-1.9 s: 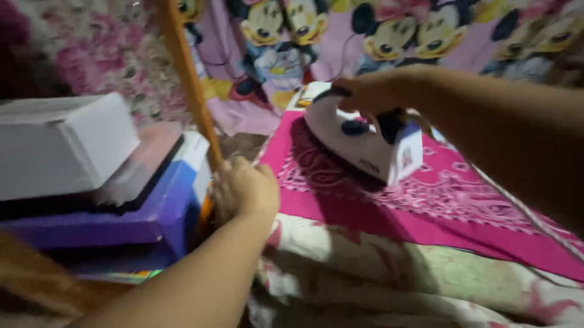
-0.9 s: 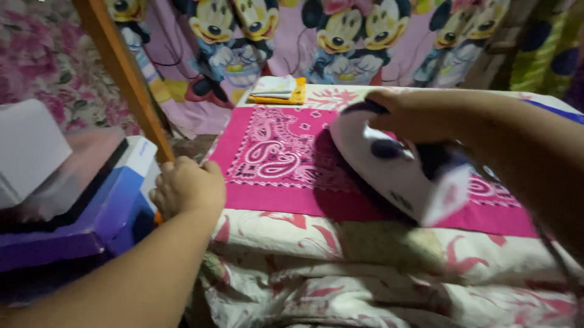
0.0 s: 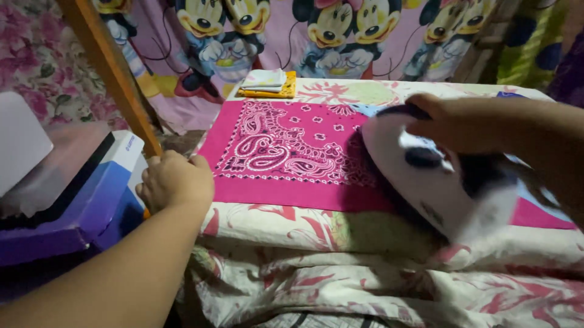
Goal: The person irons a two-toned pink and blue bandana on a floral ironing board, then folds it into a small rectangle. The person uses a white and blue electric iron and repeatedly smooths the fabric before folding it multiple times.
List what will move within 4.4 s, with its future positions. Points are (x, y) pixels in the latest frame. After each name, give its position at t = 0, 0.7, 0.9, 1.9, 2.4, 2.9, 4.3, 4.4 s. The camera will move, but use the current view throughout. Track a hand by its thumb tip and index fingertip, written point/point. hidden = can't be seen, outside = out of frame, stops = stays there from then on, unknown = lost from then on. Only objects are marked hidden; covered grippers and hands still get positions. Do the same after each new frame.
white and blue electric iron: (433, 175) (432, 158) (487, 195) (517, 195) (457, 130) (545, 202) (493, 137) (487, 135)
left hand: (194, 157)/(176, 162) (197, 158)/(180, 164) (199, 158)/(182, 164) (198, 158)/(182, 165) (198, 159)/(179, 166) (198, 163)/(180, 167) (228, 162)/(216, 156) (225, 163)/(215, 156)
right hand: (404, 132)/(410, 110) (406, 120)/(410, 105) (459, 149)/(466, 125) (492, 149)/(503, 127) (451, 95)/(459, 85) (527, 153)/(537, 133) (481, 100)/(488, 92) (488, 104)/(488, 102)

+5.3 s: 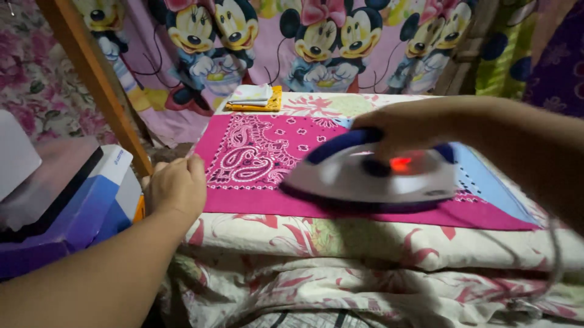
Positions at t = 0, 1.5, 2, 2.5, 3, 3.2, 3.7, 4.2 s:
white and blue electric iron: (376, 175) (448, 177) (445, 175) (444, 176) (442, 177) (438, 176) (414, 171) (417, 170)
left hand: (194, 157)/(195, 169) (332, 212)/(337, 209) (342, 212)/(335, 209) (342, 209)/(338, 208) (346, 210)/(340, 210) (346, 214)/(341, 213) (355, 222)/(358, 212) (364, 220)/(363, 216)
right hand: (376, 160)/(361, 147) (462, 164)/(431, 148) (459, 162)/(426, 146) (455, 163)/(425, 143) (452, 165)/(426, 145) (446, 162)/(419, 144) (423, 157)/(399, 142) (427, 158)/(401, 142)

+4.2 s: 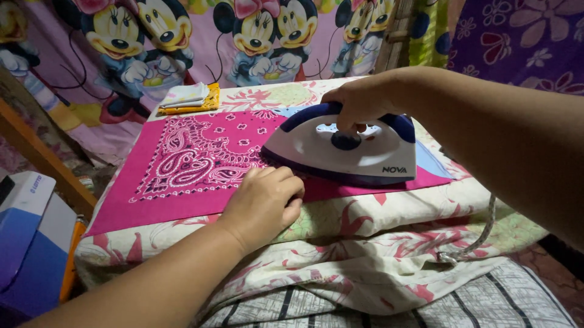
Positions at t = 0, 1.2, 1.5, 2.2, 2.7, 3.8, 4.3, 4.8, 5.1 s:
white and blue electric iron: (344, 148) (358, 167) (356, 167) (289, 178) (333, 173) (277, 181) (380, 184) (352, 180) (275, 177)
left hand: (298, 203)/(296, 198) (280, 227)/(273, 218) (277, 226)/(271, 218) (130, 223)/(123, 221) (121, 223)/(116, 223) stops
right hand: (349, 134)/(328, 123) (365, 158)/(334, 134) (366, 157)/(331, 133) (294, 165)/(262, 145) (334, 163)/(309, 140) (282, 168)/(251, 153) (386, 174)/(357, 156) (359, 170)/(331, 150) (271, 160)/(259, 149)

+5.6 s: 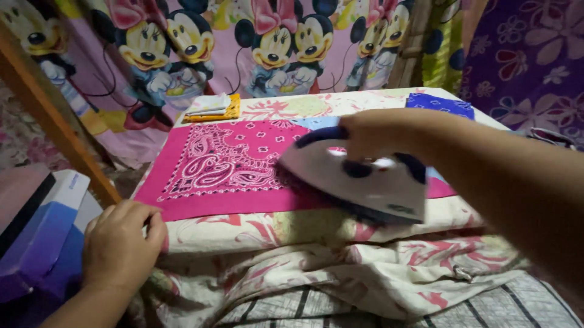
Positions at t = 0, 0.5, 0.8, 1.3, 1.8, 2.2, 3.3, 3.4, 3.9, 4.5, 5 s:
white and blue electric iron: (356, 176) (401, 170) (317, 172) (292, 185) (406, 172) (343, 164) (212, 207) (198, 207) (178, 206) (309, 195) (417, 160)
left hand: (159, 218)/(154, 217) (157, 217)/(151, 217) (153, 218)/(150, 215) (146, 221)/(143, 219) (153, 217)/(147, 213) (133, 215)/(112, 212) (76, 254)/(53, 250) (75, 254)/(52, 251) (69, 256)/(46, 251) (167, 200)/(165, 184) (225, 199)/(204, 175)
right hand: (355, 155)/(347, 142) (400, 154)/(389, 134) (322, 156)/(307, 149) (289, 166)/(270, 148) (408, 157)/(401, 139) (340, 151)/(343, 138) (204, 196)/(191, 173) (189, 199)/(183, 174) (166, 194)/(156, 158) (301, 183)/(300, 163) (408, 142)/(413, 131)

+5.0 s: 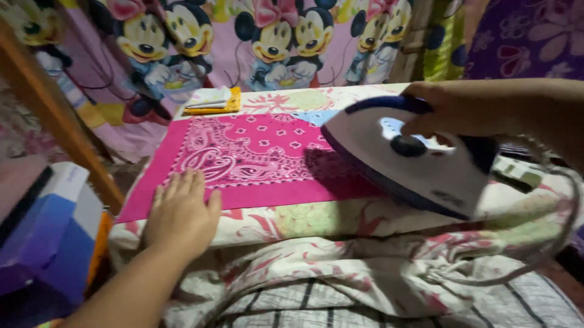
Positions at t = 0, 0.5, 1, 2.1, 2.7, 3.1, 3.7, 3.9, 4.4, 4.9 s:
white and blue electric iron: (409, 153) (344, 138) (322, 129) (372, 122) (427, 152) (398, 119) (482, 185) (477, 181) (421, 117) (440, 135)
left hand: (216, 193)/(195, 169) (206, 183)/(187, 164) (210, 184)/(190, 166) (207, 187)/(187, 167) (208, 188)/(188, 166) (210, 186)/(191, 165) (206, 189)/(188, 166) stops
right hand: (399, 134)/(405, 124) (321, 113)/(330, 106) (306, 101)/(316, 99) (358, 97)/(377, 105) (412, 122)/(434, 135) (386, 93)/(403, 103) (462, 147)/(477, 143) (463, 142)/(474, 138) (412, 91)/(427, 98) (428, 109)/(444, 114)

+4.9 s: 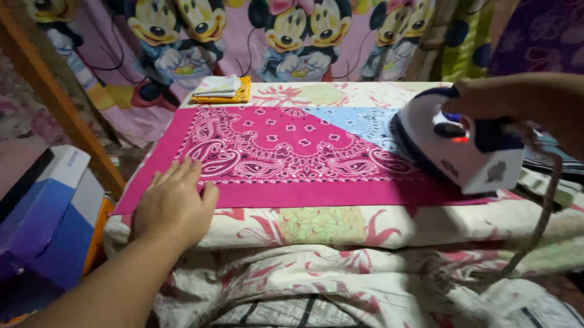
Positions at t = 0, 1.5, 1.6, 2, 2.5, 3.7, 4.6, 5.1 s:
white and blue electric iron: (458, 141) hidden hidden (524, 84) (504, 83) stops
left hand: (209, 184)/(193, 160) (209, 179)/(192, 155) (209, 180)/(192, 156) (210, 182)/(192, 157) (209, 186)/(192, 161) (211, 183)/(194, 160) (160, 173)/(148, 181) (132, 133)/(122, 127)

